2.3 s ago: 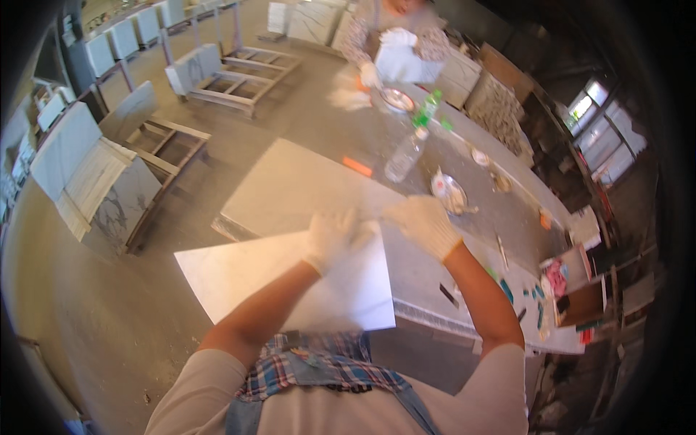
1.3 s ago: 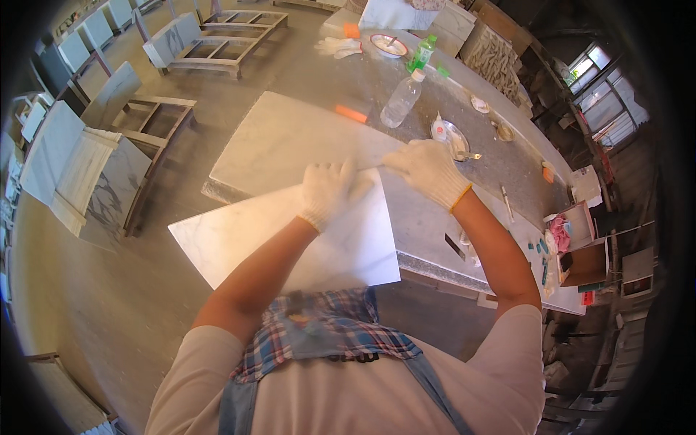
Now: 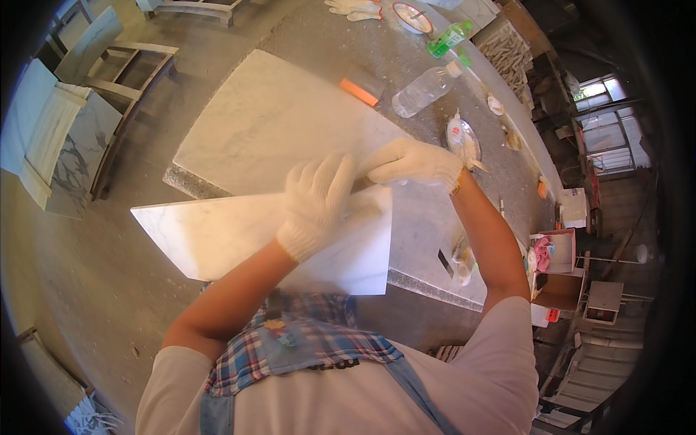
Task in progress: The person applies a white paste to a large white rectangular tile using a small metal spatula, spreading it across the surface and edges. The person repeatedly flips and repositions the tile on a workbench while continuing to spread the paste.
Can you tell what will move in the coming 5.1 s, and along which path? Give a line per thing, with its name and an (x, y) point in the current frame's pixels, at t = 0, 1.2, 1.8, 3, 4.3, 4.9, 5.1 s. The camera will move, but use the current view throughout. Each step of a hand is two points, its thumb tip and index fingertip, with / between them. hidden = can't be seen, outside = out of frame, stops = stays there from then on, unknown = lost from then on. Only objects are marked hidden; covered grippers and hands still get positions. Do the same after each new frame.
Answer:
white marble tile: (277, 239) (279, 237) (277, 239) (278, 239) (298, 248) stops
small metal spatula blade: (362, 184) (367, 191) (373, 180) (371, 185) (381, 188) (374, 179) (377, 178)
left hand: (371, 208)/(350, 156) (369, 211)/(346, 159) (370, 208)/(351, 158) (372, 208)/(354, 162) (351, 198)/(341, 179) (353, 202)/(338, 188) (351, 201)/(333, 188)
right hand: (375, 180)/(360, 176) (387, 186)/(373, 182) (396, 177)/(383, 171) (391, 183)/(382, 177) (383, 213)/(390, 204) (378, 207)/(382, 203) (384, 204)/(384, 198)

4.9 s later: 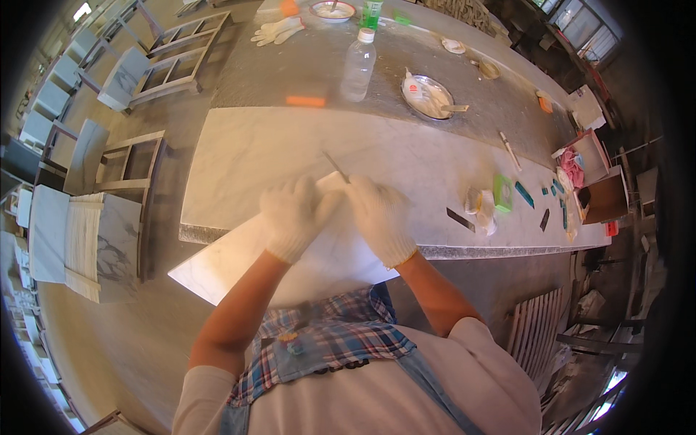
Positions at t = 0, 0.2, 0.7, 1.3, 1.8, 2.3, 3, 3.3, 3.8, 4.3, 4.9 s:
small metal spatula blade: (337, 170) (338, 167) (413, 134) (425, 114) (422, 114) (427, 110) (424, 110) (422, 107) (348, 165) (338, 172) (338, 172)
left hand: (331, 197)/(312, 191) (329, 197)/(309, 193) (334, 195)/(319, 186) (314, 193)/(302, 188) (304, 191)/(292, 190) (308, 190)/(297, 186) (311, 191)/(297, 185) (315, 188)/(303, 182) (318, 182)/(304, 186) stops
right hand: (352, 193)/(355, 187) (354, 187)/(355, 182) (422, 149)/(419, 152) (439, 113)/(439, 119) (429, 108)/(436, 113) (436, 110)/(437, 115) (432, 107)/(434, 113) (433, 111)/(435, 120) (369, 167)/(363, 169) (361, 178)/(356, 176) (361, 179)/(359, 173)

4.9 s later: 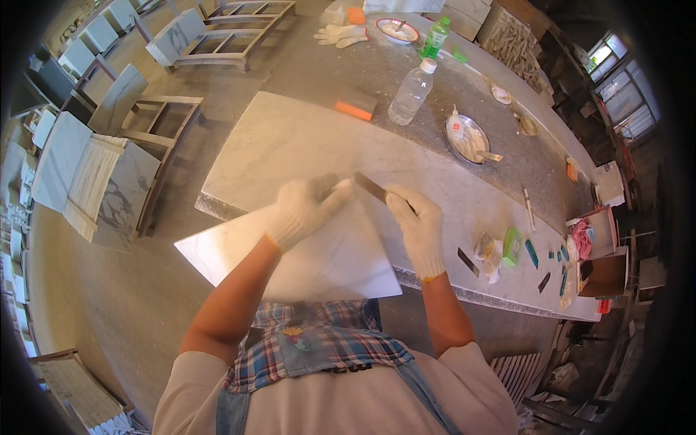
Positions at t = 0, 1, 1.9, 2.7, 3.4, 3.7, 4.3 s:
small metal spatula blade: (371, 187) (369, 198) (461, 151) (435, 164) (371, 189) (371, 190) (465, 155)
left hand: (350, 190)/(335, 193) (352, 202)/(338, 190) stops
right hand: (391, 200)/(390, 193) (394, 206)/(392, 198) (470, 144)/(472, 154) (450, 175)/(444, 176) (392, 201)/(388, 196) (393, 200)/(389, 196) (473, 167)/(465, 169)

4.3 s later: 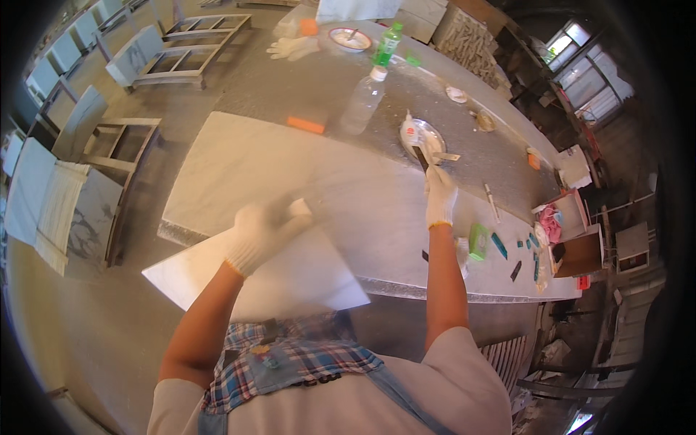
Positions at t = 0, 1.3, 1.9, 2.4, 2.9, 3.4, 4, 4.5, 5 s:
white marble tile: (266, 275) (259, 274) (257, 274) (255, 273) (255, 273) (256, 273) (256, 274) (263, 273) (244, 277)
small glue bottle with red label: (410, 130) (369, 176) (338, 215) (338, 214) (335, 213) (336, 214) (376, 185) (419, 135) (416, 135)
left hand: (306, 219)/(291, 209) (313, 217)/(293, 213) (315, 220)/(302, 201) (316, 217)/(301, 201) (316, 215)/(298, 204) (315, 215)/(299, 202) (315, 216)/(298, 202) (310, 221)/(296, 198) (323, 208)/(306, 205)
right hand: (430, 169)/(423, 172) (373, 188)/(372, 177) (358, 212)/(358, 206) (357, 210)/(359, 208) (355, 211)/(358, 207) (355, 211)/(358, 209) (392, 185)/(384, 184) (421, 133)/(425, 136) (419, 139)/(421, 130)

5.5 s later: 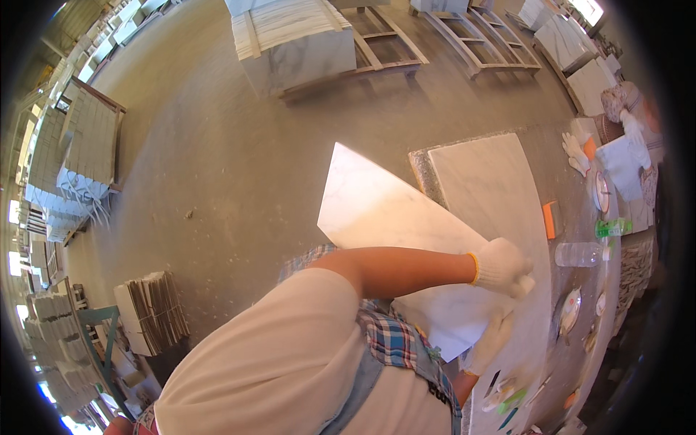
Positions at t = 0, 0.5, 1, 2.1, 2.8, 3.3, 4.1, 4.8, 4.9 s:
white marble tile: (419, 250) (426, 254) (415, 255) (483, 186) (476, 214) (460, 258) (437, 278) (477, 250) (504, 224)
left hand: (524, 287)/(514, 275) (393, 145)/(393, 131) (322, 151)/(328, 162) (239, 87)/(262, 81) (245, 116)/(267, 114) (256, 149)/(275, 149) (260, 173)/(277, 182) (308, 196)/(324, 206) (339, 197)/(359, 206)
right hand: (500, 309)/(502, 299) (487, 320)/(492, 313) (487, 310)/(479, 317) (585, 259)/(588, 251) (581, 271)/(581, 252) (561, 314)/(560, 298) (496, 356)/(499, 343) (516, 364)/(522, 346) (538, 345)/(548, 324)

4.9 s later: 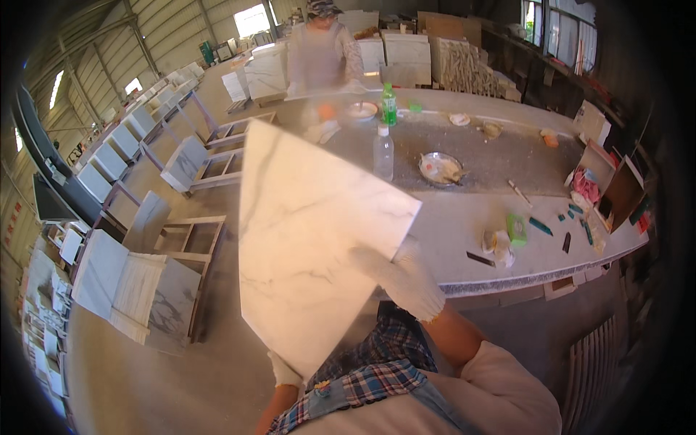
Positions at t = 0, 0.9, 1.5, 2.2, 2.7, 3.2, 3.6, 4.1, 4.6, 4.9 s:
white marble tile: (318, 239) (308, 262) (293, 251) (294, 266) (282, 265) (286, 267) (288, 261) (293, 257) stops
left hand: (271, 349)/(288, 338) (343, 341)/(364, 347) (291, 253)/(276, 233) (313, 201)/(294, 196) (290, 196)/(271, 196) (298, 192)/(283, 196) (289, 184)/(275, 193) stops
right hand: (356, 255)/(352, 239) (319, 223)/(314, 220) (314, 211)/(309, 208) (339, 288)/(343, 283) (332, 271)/(347, 280) (332, 276)/(347, 283) (371, 245)/(370, 244) (461, 181)/(466, 184) stops

